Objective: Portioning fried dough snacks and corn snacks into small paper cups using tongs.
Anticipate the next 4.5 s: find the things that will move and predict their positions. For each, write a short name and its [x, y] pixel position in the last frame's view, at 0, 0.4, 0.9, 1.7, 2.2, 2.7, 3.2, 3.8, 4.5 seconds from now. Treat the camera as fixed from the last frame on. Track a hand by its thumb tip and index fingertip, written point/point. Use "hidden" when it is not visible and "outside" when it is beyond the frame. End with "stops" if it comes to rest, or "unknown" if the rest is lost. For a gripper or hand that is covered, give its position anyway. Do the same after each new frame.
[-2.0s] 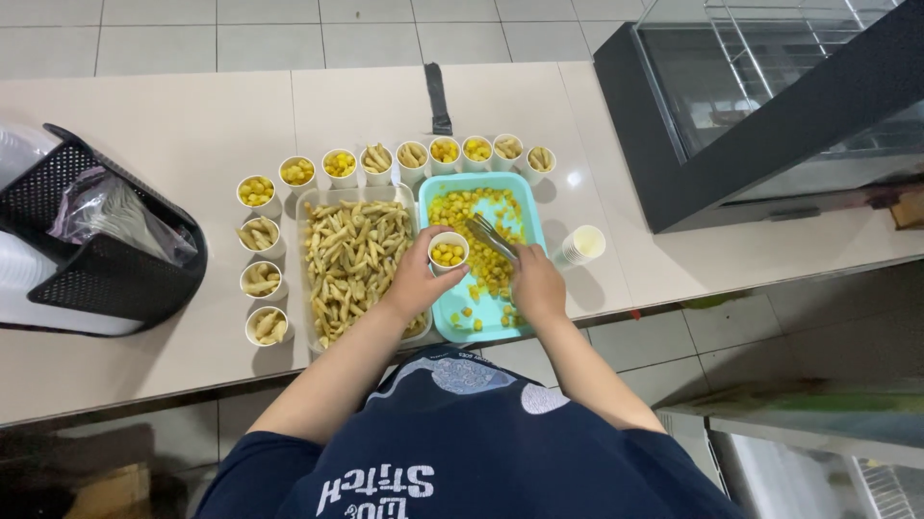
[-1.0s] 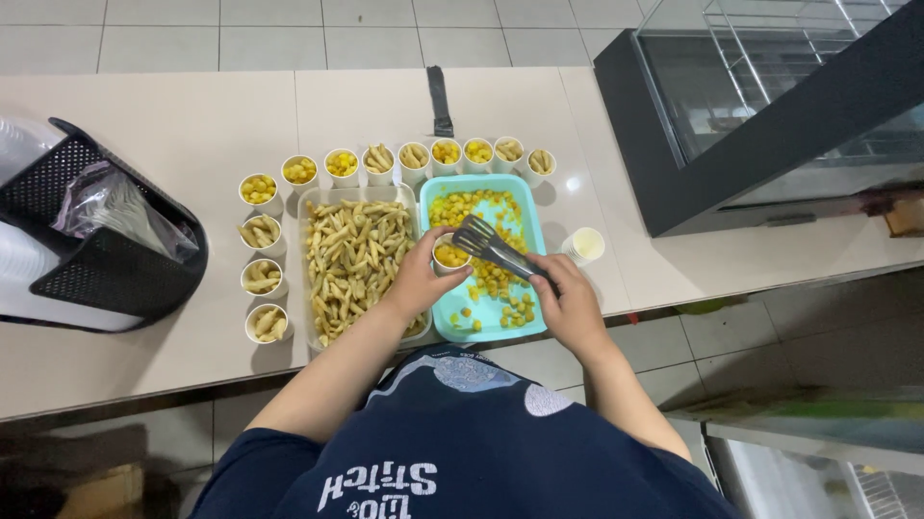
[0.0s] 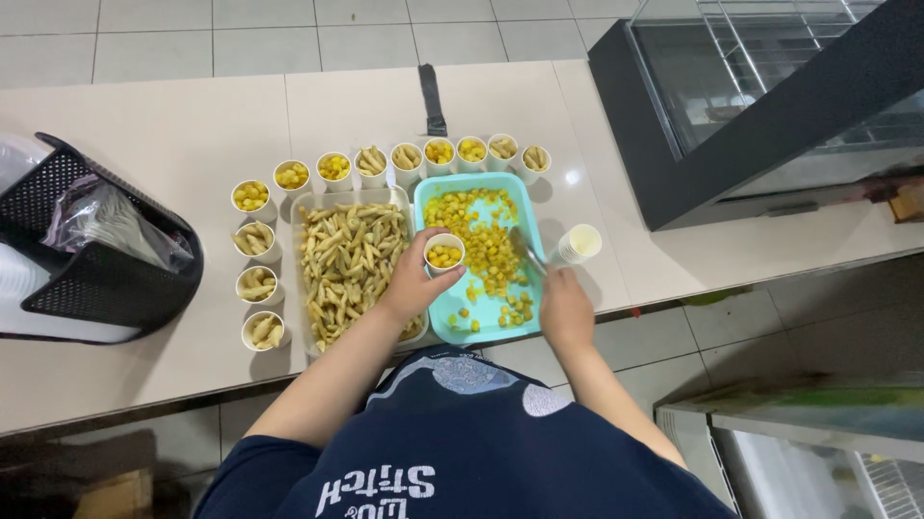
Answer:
metal tongs: [530, 254] [510, 278] [503, 287] [491, 284] [511, 262] [508, 257] [501, 258] [500, 261] [517, 253]
right hand: [547, 285]/[546, 269] [543, 291]/[534, 276] [533, 294]/[519, 279] [513, 300]/[506, 281] [535, 285]/[534, 269] [530, 283]/[533, 262] [521, 285]/[522, 265] [521, 287]/[521, 269] [540, 278]/[538, 261]

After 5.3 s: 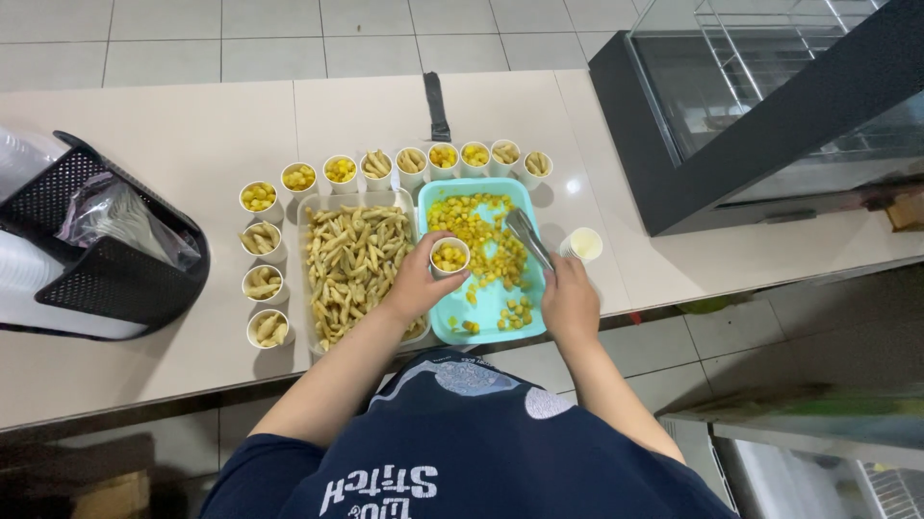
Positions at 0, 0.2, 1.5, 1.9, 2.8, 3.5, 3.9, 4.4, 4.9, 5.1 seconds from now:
metal tongs: [531, 242] [517, 260] [486, 253] [499, 261] [486, 278] [485, 281] [492, 280] [530, 264] [506, 306] [494, 300]
right hand: [547, 274]/[549, 255] [534, 291]/[535, 273] [501, 280]/[502, 261] [517, 293]/[519, 272] [500, 302]/[502, 277] [500, 307]/[499, 280] [514, 310]/[511, 284] [545, 296]/[548, 277] [537, 315]/[526, 301] [527, 310]/[518, 294]

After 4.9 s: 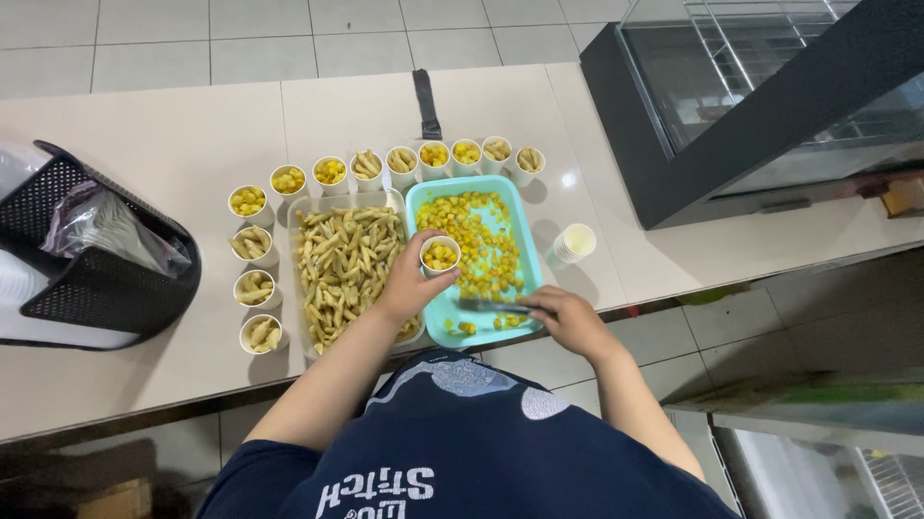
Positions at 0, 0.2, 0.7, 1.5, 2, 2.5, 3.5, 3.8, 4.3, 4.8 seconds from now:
metal tongs: [500, 306] [488, 300] [483, 305] [515, 247] [492, 269] [495, 236] [480, 263] [517, 247] [489, 277] [512, 245]
right hand: [531, 315]/[520, 300] [521, 309]/[512, 293] [528, 308]/[514, 296] [537, 270]/[537, 253] [514, 289]/[511, 273] [514, 261]/[515, 244] [514, 289]/[508, 268] [544, 275]/[542, 256] [512, 300]/[509, 282] [532, 273]/[533, 257]

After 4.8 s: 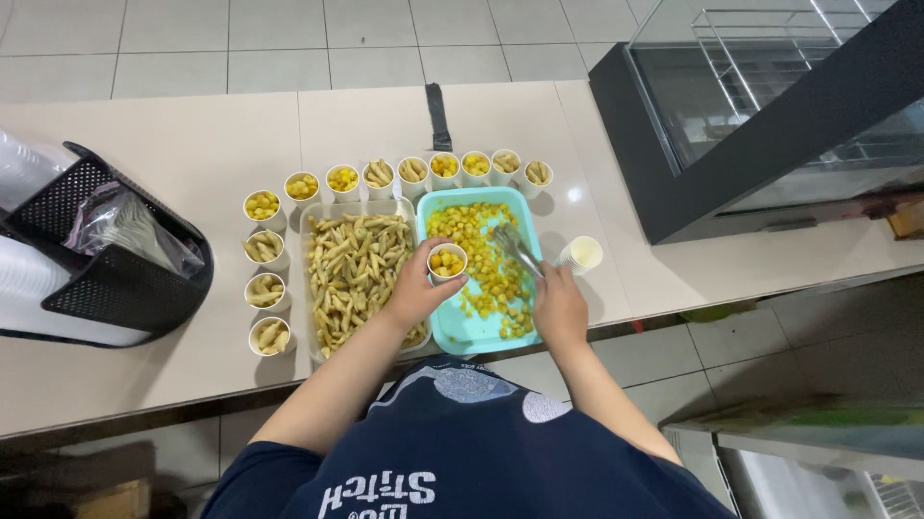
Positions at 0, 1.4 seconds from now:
metal tongs: [520, 252] [467, 243]
right hand: [540, 281]/[541, 265] [480, 279]/[485, 255]

